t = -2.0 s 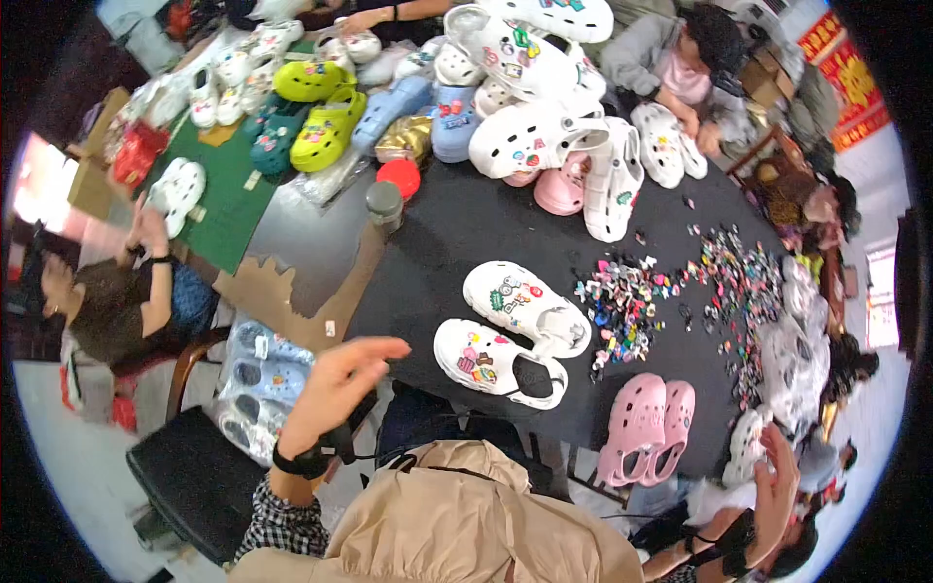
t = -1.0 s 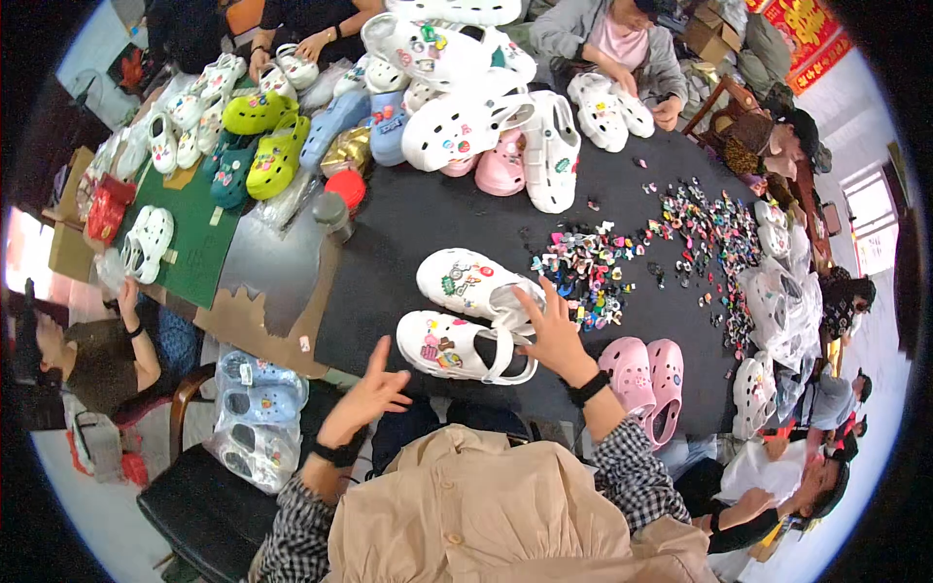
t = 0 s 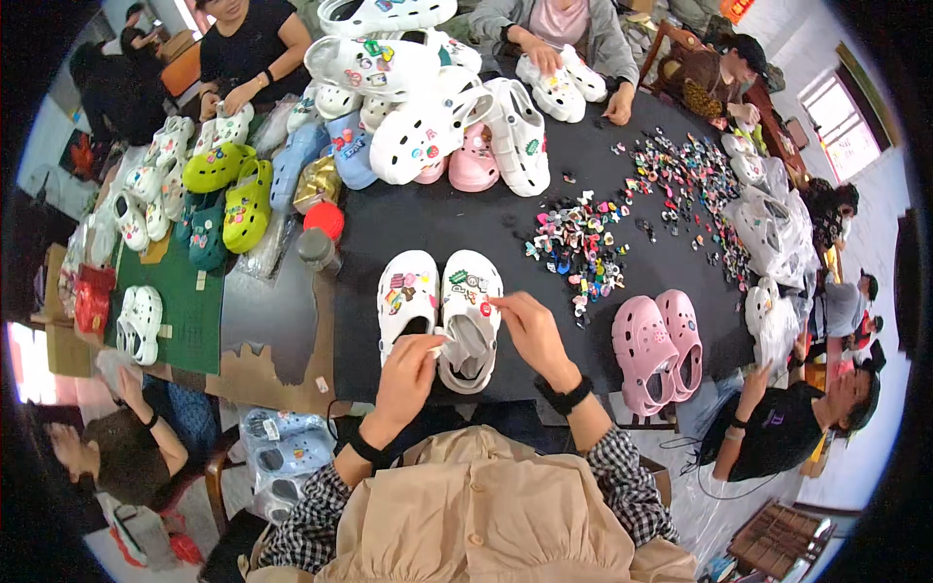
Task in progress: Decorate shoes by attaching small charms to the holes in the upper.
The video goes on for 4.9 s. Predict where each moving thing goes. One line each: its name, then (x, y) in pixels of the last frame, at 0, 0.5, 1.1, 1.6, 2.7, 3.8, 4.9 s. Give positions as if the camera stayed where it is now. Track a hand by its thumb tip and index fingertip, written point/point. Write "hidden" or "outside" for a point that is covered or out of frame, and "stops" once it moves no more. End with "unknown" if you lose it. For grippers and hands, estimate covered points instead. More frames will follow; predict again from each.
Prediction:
white clog (right foot): (469, 321) (470, 312) (474, 309) (483, 310) (490, 315) (494, 304) (495, 310)
green sign charm: (458, 277) (458, 277) (458, 277) (458, 277) (458, 277) (458, 277) (516, 283)
left hand: (428, 356)/(438, 343) (443, 334)/(459, 327) (462, 331)/(467, 327) (468, 308)/(487, 306) (467, 303)/(483, 297) (501, 318)/(500, 319) (484, 315)/(498, 316)
right hand: (503, 312)/(498, 304) (473, 306)/(472, 293) (480, 306)/(478, 297) (482, 305)/(486, 298) (578, 267)/(587, 272) (511, 281)/(507, 313) (508, 302)/(518, 307)

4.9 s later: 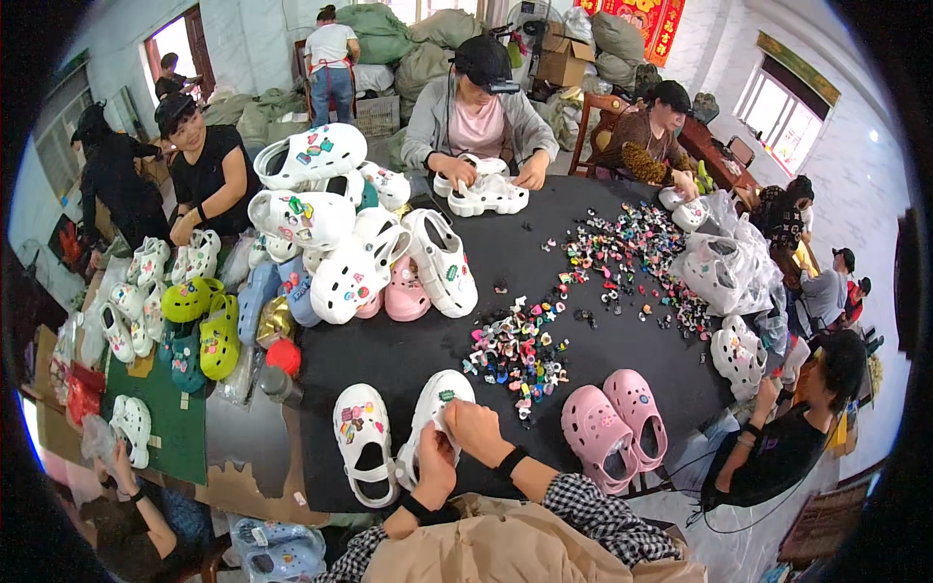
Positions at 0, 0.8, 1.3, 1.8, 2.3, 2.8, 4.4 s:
left hand: (431, 424)/(444, 424) (440, 419)/(453, 411) (430, 410)/(450, 398) (430, 397)/(451, 391) (426, 400)/(444, 390) (452, 405)/(454, 413) (433, 400)/(445, 398)
right hand: (450, 410)/(461, 413) (438, 393)/(469, 393) (474, 375)/(473, 388) (522, 369)/(523, 349) (458, 400)/(457, 392) (476, 408)/(462, 388) (465, 422)/(465, 413)

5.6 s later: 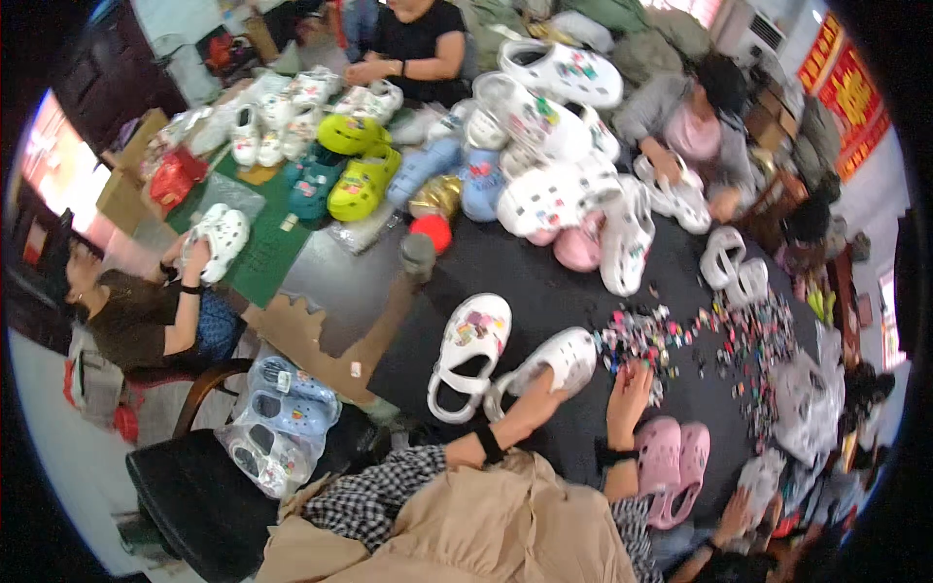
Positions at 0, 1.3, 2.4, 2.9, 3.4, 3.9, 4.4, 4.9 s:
white clog (left foot): (469, 356) (487, 339) (505, 341) (539, 314) (572, 315) (616, 339) (578, 316) (533, 294)
left hand: (562, 390)/(559, 372) (477, 338)/(488, 339) (506, 347)/(507, 346) (521, 355)/(525, 339) (534, 335)/(540, 324) (574, 377)/(576, 332) (526, 326)/(531, 319) (506, 295)/(520, 288)
right hand: (621, 377)/(626, 371) (497, 359)/(500, 348) (579, 354)/(584, 349) (571, 320)/(550, 348) (600, 338)/(568, 345) (625, 367)/(606, 364) (605, 353)/(600, 356) (694, 379)/(681, 372)

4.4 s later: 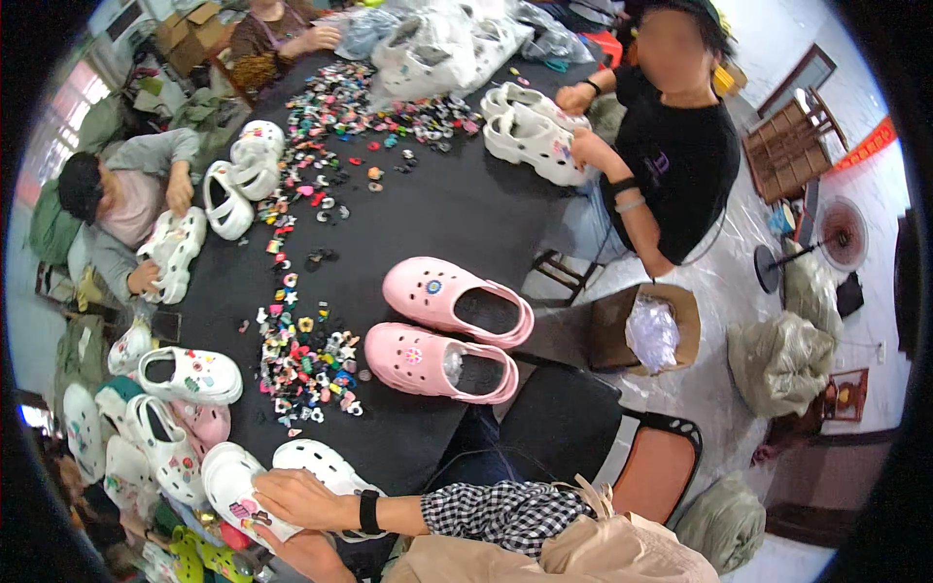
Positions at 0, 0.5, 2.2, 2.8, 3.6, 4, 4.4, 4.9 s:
white clog (left foot): (245, 493) (240, 519) (263, 497) (267, 499) (268, 494) (267, 491) (269, 494) (265, 498)
rainbow-colored charm: (239, 512) (239, 512) (239, 512) (239, 512) (270, 500) hidden hidden hidden
left hand: (269, 520)/(269, 499) (245, 545)/(240, 524) (278, 487)/(291, 476) (281, 500)/(265, 483) (272, 496)/(282, 477) (277, 493)/(286, 472) (277, 491)/(281, 472) (269, 500)/(273, 479)
right hand: (262, 494)/(270, 489) (295, 349)/(291, 361) (261, 469)/(280, 472) (272, 466)/(278, 468) (271, 482)/(289, 470) (270, 475)/(290, 472) (276, 472)/(294, 470) (289, 472)/(293, 473)

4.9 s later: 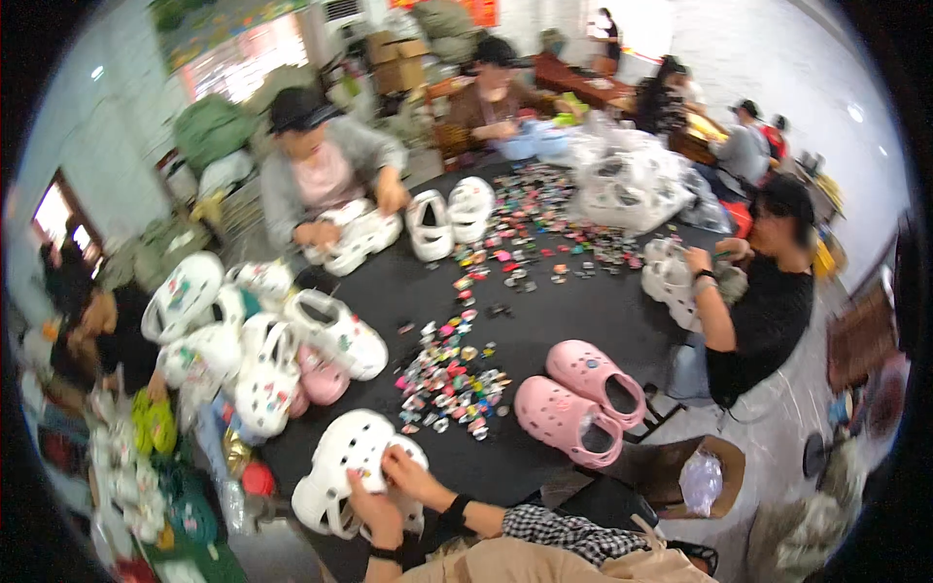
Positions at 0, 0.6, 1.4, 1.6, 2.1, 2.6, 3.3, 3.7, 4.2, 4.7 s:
white clog (left foot): (341, 469) (346, 463) (340, 474) (327, 488) (339, 500) (386, 501) (385, 512) (389, 503) (382, 500) (377, 496)
white clog (right foot): (407, 478) (407, 478) (407, 478) (407, 478) (397, 491) (430, 478) stops
left hand: (348, 472)/(360, 458) (346, 473)/(358, 458) (326, 481)/(335, 466) (321, 502)/(326, 487) (366, 515)/(353, 511) (419, 512)/(407, 507) (428, 516)/(403, 524) (437, 515)/(409, 521) (433, 515)/(410, 523) (432, 523)/(407, 515)
right hand: (383, 459)/(383, 462) (384, 457)/(383, 469) (398, 447)/(402, 451) (433, 376)/(446, 376) (405, 514)/(411, 459) (454, 492)/(429, 447) (478, 413)/(474, 404) (425, 390)/(411, 370) (442, 361)/(432, 355) (448, 362)/(461, 376)

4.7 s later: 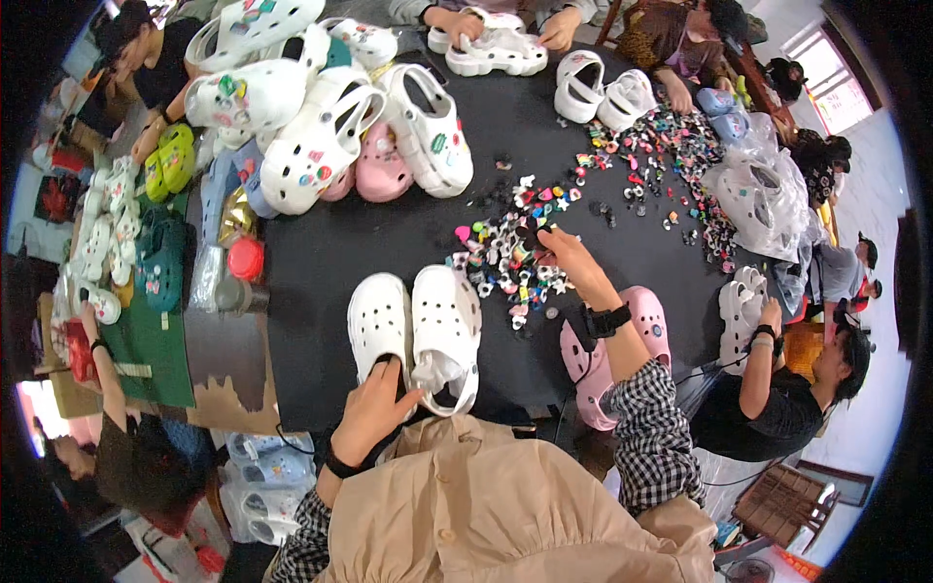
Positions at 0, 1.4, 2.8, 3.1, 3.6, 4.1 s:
left hand: (420, 392)/(396, 367) (434, 333)/(446, 327) (438, 336)/(459, 334) (435, 336)/(446, 347) (436, 357)/(449, 345) (337, 357)/(359, 340)
right hand: (542, 229)/(543, 252) (450, 312)/(449, 308) (450, 316)/(448, 309) (444, 311)/(437, 303) (450, 315)/(450, 284) (516, 248)/(523, 228)

